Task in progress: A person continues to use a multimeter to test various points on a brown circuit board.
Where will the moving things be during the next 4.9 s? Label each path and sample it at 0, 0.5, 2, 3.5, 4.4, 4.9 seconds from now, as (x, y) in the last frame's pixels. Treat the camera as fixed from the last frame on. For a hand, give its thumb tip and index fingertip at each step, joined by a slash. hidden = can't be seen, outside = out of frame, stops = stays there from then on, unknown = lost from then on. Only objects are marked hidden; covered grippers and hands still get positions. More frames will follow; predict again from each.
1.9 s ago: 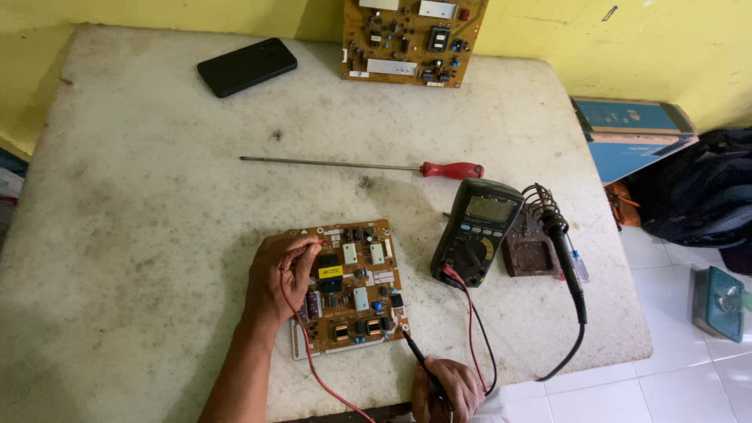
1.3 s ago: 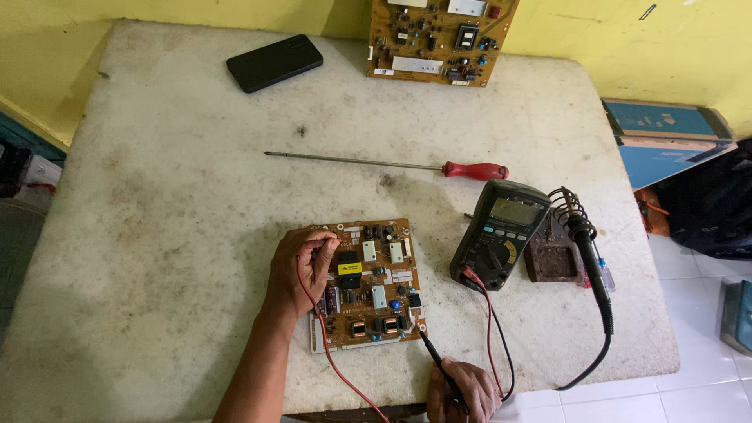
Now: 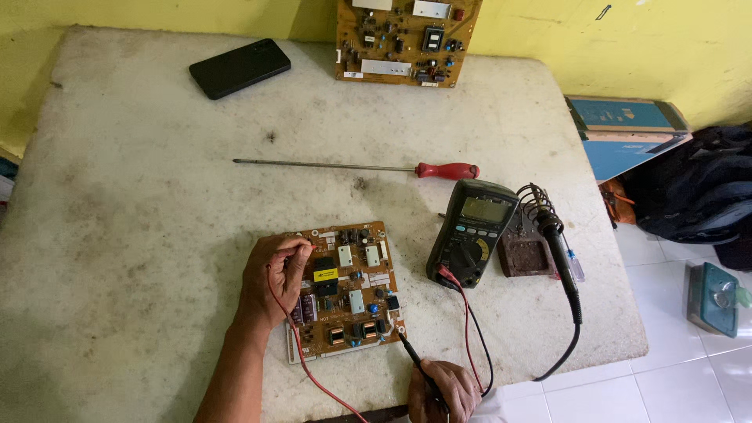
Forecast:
red multimeter probe: (288, 251) (289, 251) (293, 254) (292, 253) (309, 257) (313, 257)
left hand: (305, 248)/(311, 251) (306, 248)/(311, 250) (308, 252)/(314, 251) (308, 251)/(312, 250) (329, 254)/(334, 259) (330, 252)/(334, 257)

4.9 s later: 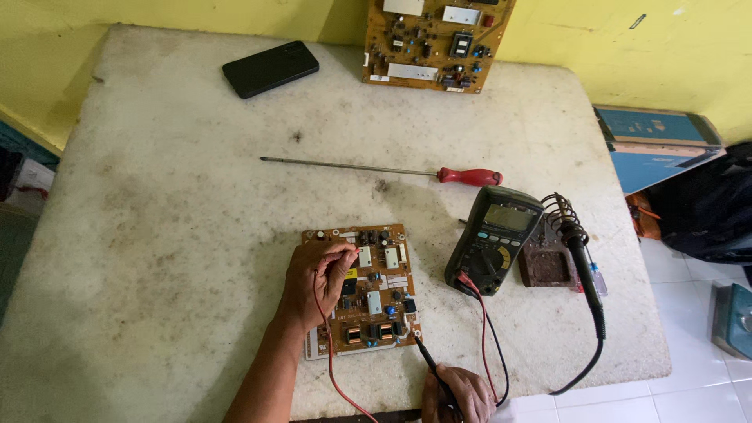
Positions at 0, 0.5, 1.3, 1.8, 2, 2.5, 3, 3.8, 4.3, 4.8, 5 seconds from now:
red multimeter probe: (335, 256) (338, 258) (337, 257) (337, 256) (335, 236) (337, 233) (342, 234) stops
left hand: (352, 252)/(355, 257) (354, 254)/(359, 256) (354, 253)/(357, 257) (354, 253)/(357, 258) (354, 230)/(355, 249) (354, 231)/(355, 243) (357, 235)/(357, 239) (359, 236)/(359, 241) stops

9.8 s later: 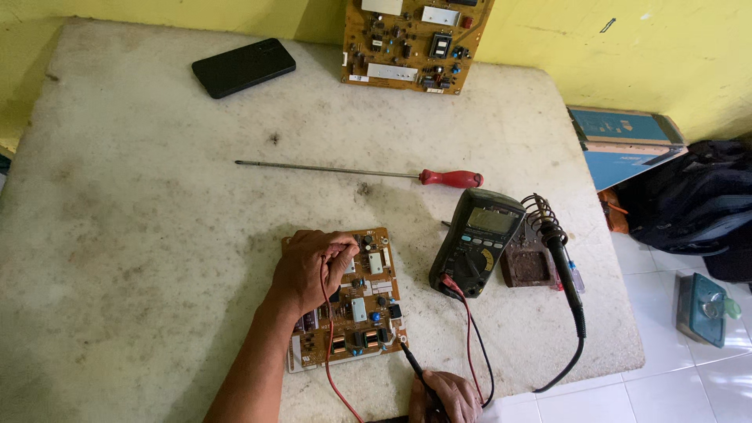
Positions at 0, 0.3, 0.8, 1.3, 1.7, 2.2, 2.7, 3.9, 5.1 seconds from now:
red multimeter probe: (336, 248) (336, 249) (336, 248) (337, 246) (366, 220) (369, 224) (375, 227) (376, 234) (373, 229)
left hand: (352, 250)/(353, 252) (353, 249)/(353, 254) (353, 249)/(352, 253) (353, 246)/(354, 252) (384, 224)/(378, 227) (380, 231)/(371, 237) (381, 233)/(377, 243) (379, 240)/(378, 242) (382, 234)/(378, 240)

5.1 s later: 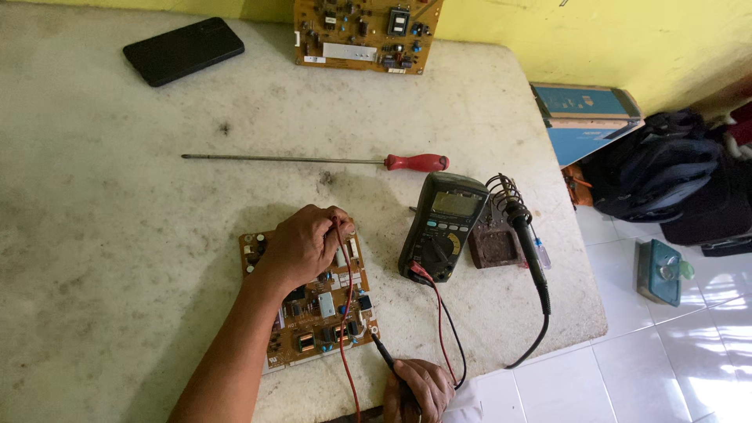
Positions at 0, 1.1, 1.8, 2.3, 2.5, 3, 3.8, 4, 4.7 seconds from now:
red multimeter probe: (337, 221) (336, 222) (343, 223) (343, 223) (342, 223) (343, 224) (333, 237) (340, 242) (341, 243)
left hand: (347, 226)/(344, 233) (345, 227)/(344, 233) (348, 232)/(347, 236) (347, 234)/(347, 235) (349, 234)/(347, 235) (347, 233)/(348, 235) (353, 245)/(348, 252) (358, 252)/(349, 257) (357, 253)/(349, 255)

